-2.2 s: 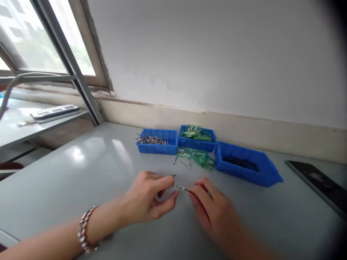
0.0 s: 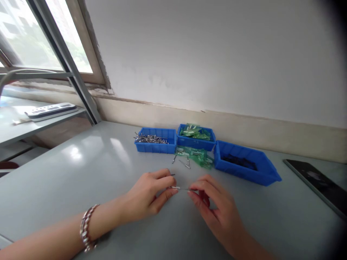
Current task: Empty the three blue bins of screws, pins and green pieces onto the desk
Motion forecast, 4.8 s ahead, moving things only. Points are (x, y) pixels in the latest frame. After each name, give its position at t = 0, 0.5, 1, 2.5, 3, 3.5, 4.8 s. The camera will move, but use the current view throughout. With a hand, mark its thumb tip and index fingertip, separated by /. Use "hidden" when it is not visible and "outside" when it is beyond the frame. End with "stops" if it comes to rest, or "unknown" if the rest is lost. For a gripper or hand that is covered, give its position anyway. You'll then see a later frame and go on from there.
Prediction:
silver blind rivet: (181, 188) (181, 188) (181, 187) (135, 136) (130, 165) hidden (151, 162)
left hand: (174, 190)/(171, 195) (173, 188)/(168, 195) (173, 188)/(165, 196) (134, 132)/(131, 134) (134, 135)/(129, 139) (132, 164)/(139, 160) (154, 157)/(155, 149)

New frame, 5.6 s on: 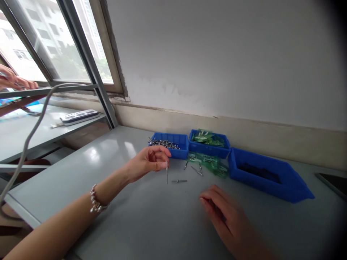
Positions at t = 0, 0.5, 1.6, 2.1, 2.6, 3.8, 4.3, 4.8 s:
silver blind rivet: (168, 172) (174, 172) (149, 137) (150, 134) hidden hidden hidden hidden
silver blind rivet: (179, 181) (179, 181) (179, 181) (179, 181) (179, 181) (190, 191) (189, 199) (194, 199)
left hand: (170, 166)/(169, 159) (172, 171)/(175, 162) (148, 135)/(147, 134) (147, 132)/(147, 131) (148, 132)/(148, 131) (181, 188)/(193, 180) (189, 201)/(197, 194) (191, 203)/(196, 196)
right hand: (204, 201)/(200, 207) (204, 200)/(199, 206) (205, 201)/(199, 208) (203, 201)/(199, 208) (203, 202)/(198, 206) (203, 199)/(197, 190) (200, 205)/(191, 206) (200, 201)/(193, 209)

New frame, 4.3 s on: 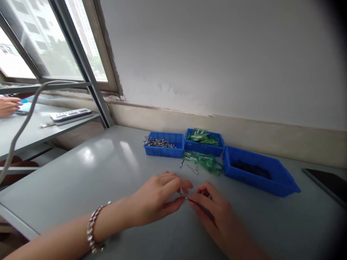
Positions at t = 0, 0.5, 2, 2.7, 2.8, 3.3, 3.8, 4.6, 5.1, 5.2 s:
silver blind rivet: (184, 196) (189, 196) (148, 135) hidden hidden hidden hidden hidden hidden hidden
green plastic bag of parts: (213, 165) (213, 165) (213, 165) (213, 165) (213, 165) (213, 165) (213, 165) (205, 162) (207, 166) (212, 171)
left hand: (183, 199)/(192, 192) (186, 201)/(190, 194) (149, 133)/(148, 134) (146, 132)/(141, 128) (145, 132)/(137, 127) (148, 138)/(137, 138) (155, 145)/(148, 144) (164, 163)/(169, 156) (165, 168)/(167, 161) (166, 168)/(167, 163)
right hand: (195, 203)/(186, 204) (194, 199)/(188, 207) (198, 198)/(194, 191) (199, 198)/(193, 191) (198, 198)/(193, 191) (199, 198)/(193, 189) (198, 199)/(192, 192) (214, 169)/(203, 159) (213, 168)/(207, 166) (218, 170)/(213, 171)

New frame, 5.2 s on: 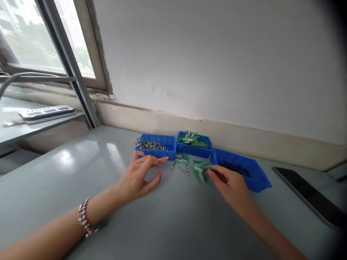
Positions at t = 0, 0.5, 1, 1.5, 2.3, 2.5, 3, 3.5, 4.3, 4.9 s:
green plastic bag of parts: (202, 172) (208, 181) (211, 179) (211, 178) (214, 192) (216, 189) (220, 171) (207, 133) (199, 140) (199, 140)
left hand: (159, 171)/(161, 166) (161, 172)/(164, 166) (161, 173)/(165, 165) (160, 173)/(160, 171) (161, 175)/(164, 175) (161, 176)/(162, 177) (161, 176)/(161, 175) (161, 177)/(160, 176) (160, 177)/(160, 178) (161, 178)/(167, 171)
right hand: (207, 171)/(202, 172) (212, 184)/(209, 180) (213, 184)/(211, 177) (213, 184)/(211, 176) (214, 188)/(216, 187) (217, 189)/(219, 188) (225, 172)/(223, 169) (210, 131)/(208, 132) (204, 176)/(198, 168) (187, 172)/(187, 176)

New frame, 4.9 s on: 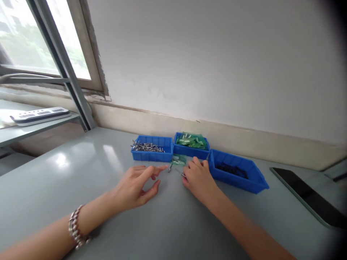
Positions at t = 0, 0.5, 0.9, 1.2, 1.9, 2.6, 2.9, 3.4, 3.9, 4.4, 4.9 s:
silver blind rivet: (182, 174) (180, 195) (173, 216) (170, 226) (167, 219) (170, 225) (165, 224) (170, 214) (174, 208) stops
left hand: (157, 182)/(163, 175) (161, 190)/(163, 185) (165, 196)/(169, 189) (164, 195)/(167, 190) (164, 225)/(154, 220) (169, 223)/(165, 225) (168, 210)/(157, 212) (168, 215)/(168, 207) (170, 210)/(165, 214) (172, 215)/(173, 214) (165, 194)/(162, 197)
right hand: (185, 175)/(185, 178) (189, 197)/(185, 201) (185, 210)/(183, 211) (182, 228)/(173, 222) (181, 217)/(175, 218) (183, 215)/(176, 222) (176, 227)/(176, 225) (184, 213)/(178, 218) (182, 213)/(180, 208) (183, 213)/(177, 218) (186, 207)/(177, 202)

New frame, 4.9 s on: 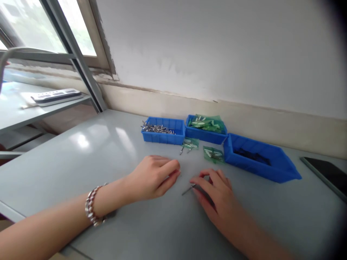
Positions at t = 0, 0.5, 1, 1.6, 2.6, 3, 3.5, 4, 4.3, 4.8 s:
silver blind rivet: (190, 188) (189, 191) (191, 188) (189, 195) (189, 175) (192, 180) (194, 191) (192, 185) (188, 184) (144, 118)
left hand: (177, 173)/(174, 176) (178, 178)/(174, 181) (180, 182)/(176, 184) (190, 205)/(189, 210) (192, 184)/(185, 190) (194, 191)/(192, 195) (193, 201)/(193, 202) (191, 196)/(193, 189) (188, 186)/(189, 185) (145, 117)/(145, 116)
right hand: (199, 188)/(189, 183) (197, 188)/(191, 189) (202, 187)/(195, 187) (201, 193)/(188, 190) (189, 196)/(182, 199) (186, 198)/(184, 213) (187, 195)/(190, 216) (193, 192)/(188, 201) (195, 193)/(185, 195) (196, 190)/(189, 183)

